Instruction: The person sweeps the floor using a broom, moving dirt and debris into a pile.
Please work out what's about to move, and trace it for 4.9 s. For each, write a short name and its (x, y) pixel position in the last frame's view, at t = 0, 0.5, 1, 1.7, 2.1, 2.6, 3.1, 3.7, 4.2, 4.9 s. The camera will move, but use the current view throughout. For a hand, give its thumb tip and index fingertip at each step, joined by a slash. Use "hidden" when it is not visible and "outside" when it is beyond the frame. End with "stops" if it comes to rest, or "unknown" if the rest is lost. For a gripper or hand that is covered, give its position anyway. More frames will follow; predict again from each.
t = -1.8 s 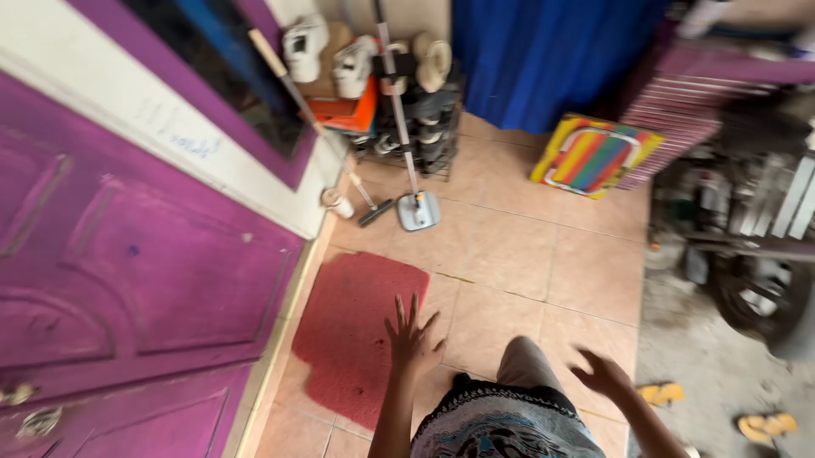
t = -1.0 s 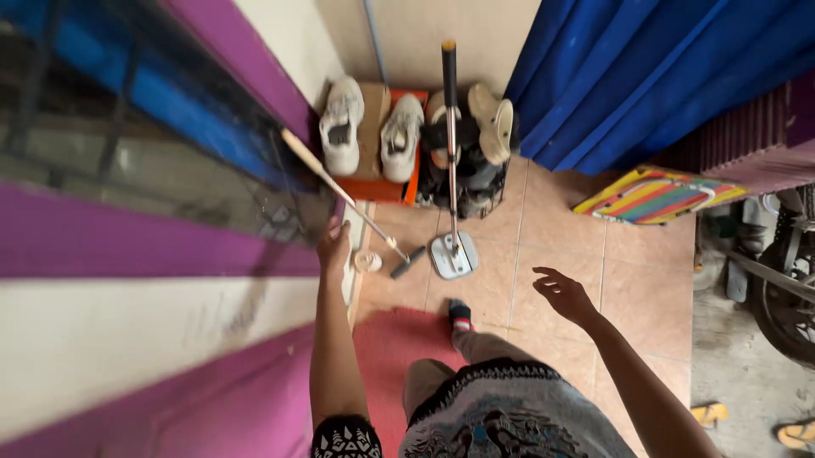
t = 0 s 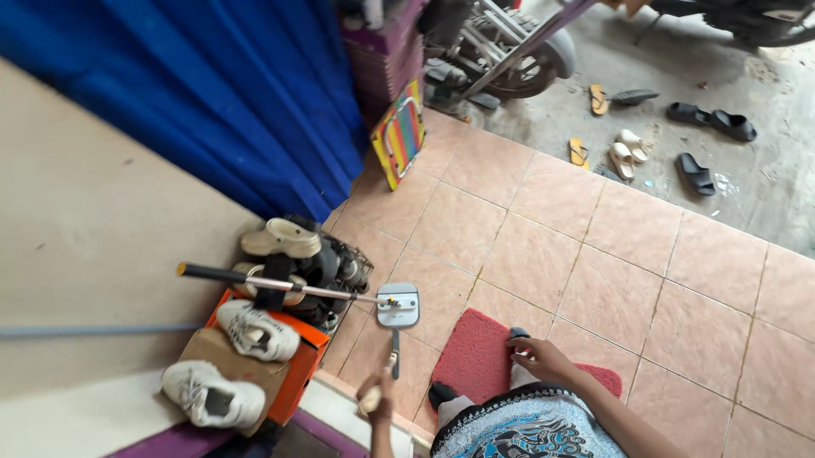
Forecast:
small broom with metal and cream handle: (387, 373) (514, 316) (622, 282) (682, 263) (763, 125) (715, 230) (698, 200) (733, 173) (689, 219) (741, 187)
left hand: (385, 366)/(388, 380) (604, 295)/(584, 305) (701, 236)/(692, 244) (768, 216)/(748, 214) outside (811, 143)/(790, 142) outside/(806, 138) outside (776, 147)/(762, 135) outside
right hand: (514, 355)/(508, 342) (547, 334)/(538, 319) (627, 272)/(629, 274) (703, 226)/(689, 236) (776, 103)/(768, 110) (718, 204)/(717, 207) (707, 176)/(706, 183) (736, 142)/(744, 145) (709, 175)/(717, 182) (766, 157)/(763, 162)

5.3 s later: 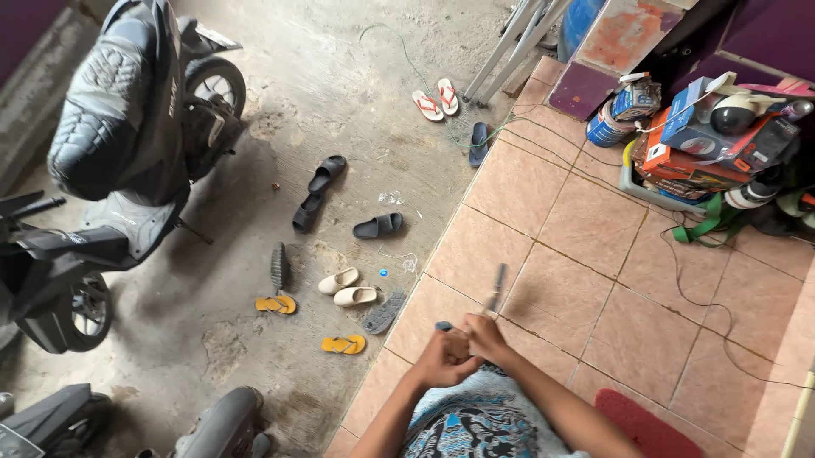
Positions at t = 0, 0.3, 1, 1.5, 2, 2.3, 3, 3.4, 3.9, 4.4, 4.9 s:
small broom with metal and cream handle: (486, 314) (509, 319) (448, 301) (494, 325) (408, 298) (391, 333) (382, 438) outside outside outside (435, 438)
left hand: (478, 359)/(452, 366) (511, 358)/(498, 363) (438, 342)/(431, 341) (486, 362)/(465, 366) (433, 349)/(421, 353) (395, 393)/(381, 404) outside outside outside outside outside
right hand: (460, 327)/(468, 327) (488, 322)/(491, 326) (429, 320)/(432, 308) (468, 331)/(470, 329) (404, 302)/(411, 312) (389, 340)/(388, 330) (388, 451)/(391, 413) (446, 453)/(452, 450) outside outside (435, 420)/(439, 420)

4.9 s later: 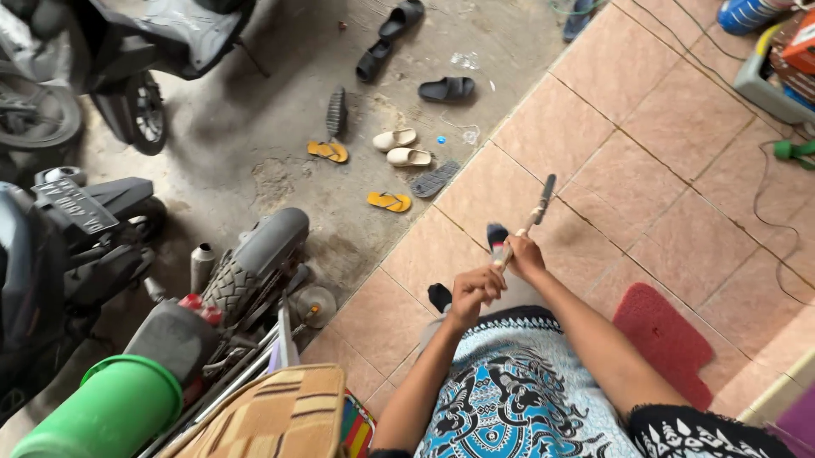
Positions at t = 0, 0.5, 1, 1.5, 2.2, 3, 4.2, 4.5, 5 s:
small broom with metal and cream handle: (520, 238) (516, 181) (496, 144) (614, 158) (575, 28) (591, 20) (651, 26) outside outside
left hand: (490, 294)/(489, 299) (524, 204)/(512, 216) (511, 175)/(500, 185) (588, 175)/(577, 183) (618, 69)/(596, 79) (633, 60)/(615, 64) (651, 7)/(636, 14) outside outside
right hand: (504, 244)/(507, 245) (497, 195)/(497, 200) (478, 175)/(482, 176) (565, 174)/(576, 182) (537, 69)/(544, 72) (557, 60)/(560, 62) (602, 46)/(599, 47) outside outside

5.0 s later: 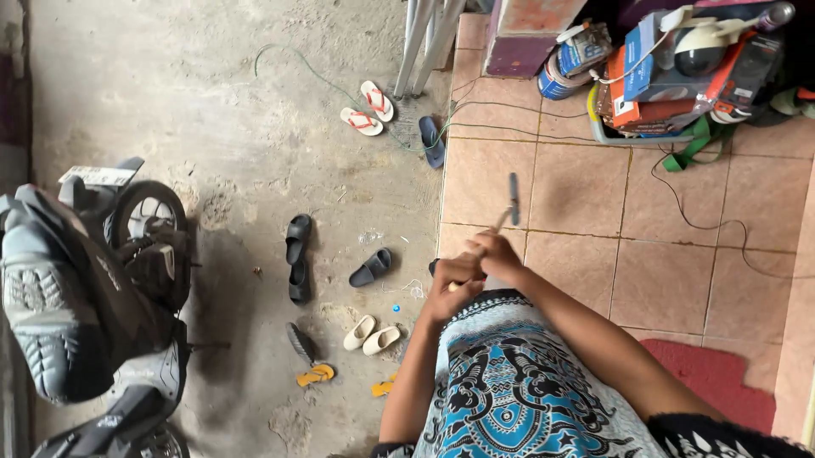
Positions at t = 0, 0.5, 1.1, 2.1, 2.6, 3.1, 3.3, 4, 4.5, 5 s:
small broom with metal and cream handle: (490, 238) (533, 209) (470, 134) (471, 132) (532, 135) (488, 128) (485, 86) (461, 95) (454, 73) (467, 81)
left hand: (474, 284)/(475, 287) (532, 237)/(520, 245) (519, 166)/(504, 178) (489, 162)/(478, 171) (541, 158)/(529, 167) (523, 154)/(516, 163) (508, 145)/(501, 154) (464, 155)/(456, 136) (450, 123)/(453, 137) (472, 122)/(467, 137)
right hand: (466, 250)/(474, 250) (498, 222)/(513, 215) (448, 166)/(460, 171) (449, 168)/(460, 171) (507, 157)/(515, 164) (478, 165)/(480, 158) (496, 139)/(491, 128) (450, 120)/(450, 132) (568, 94)/(563, 98) (568, 120)/(565, 121)

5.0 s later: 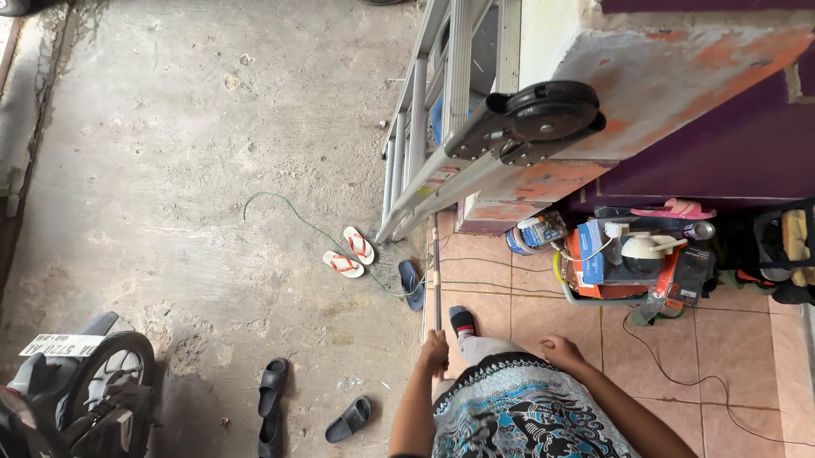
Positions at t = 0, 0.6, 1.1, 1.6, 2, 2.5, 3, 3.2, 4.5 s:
small broom with metal and cream handle: (437, 282) (432, 367) (445, 329) (442, 373) (461, 328) (450, 369) (468, 327) (464, 328) (532, 358)
left hand: (443, 326)/(439, 335) (426, 443)/(414, 446) (441, 385)/(437, 397) (428, 437)/outside (445, 372)/(440, 401) (425, 438)/outside (441, 383)/(435, 407) (434, 386)/(433, 393) (527, 406)/(523, 393)
right hand: (533, 340)/(530, 334) (519, 395)/(519, 388) (527, 402)/(523, 391) (518, 412)/(516, 403) (559, 411)/(559, 403) (577, 406)/(578, 400) (571, 382)/(579, 364) (579, 394)/(585, 378) (507, 361)/(516, 362)

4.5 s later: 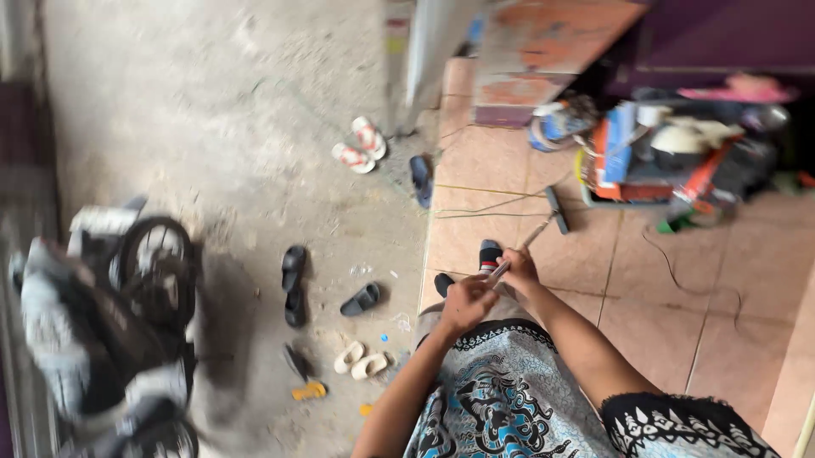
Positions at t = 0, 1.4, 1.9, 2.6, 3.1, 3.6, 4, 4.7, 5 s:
small broom with metal and cream handle: (516, 254) (552, 297) (542, 278) (547, 281) (586, 283) (415, 289) (375, 297) (497, 218) (480, 210)
left hand: (495, 295)/(496, 284) (529, 334)/(527, 330) (539, 321)/(528, 323) (553, 337)/(540, 343) (575, 337)/(559, 333) (411, 357)/(403, 360) (383, 367)/(377, 368) (478, 252)/(470, 260) (482, 229)/(475, 237)
right hand: (494, 257)/(503, 259) (535, 276)/(542, 285) (515, 278)/(520, 274) (520, 281)/(532, 282) (552, 281)/(561, 281) (405, 294)/(420, 296) (378, 300)/(389, 301) (484, 221)/(492, 216) (463, 223)/(470, 219)

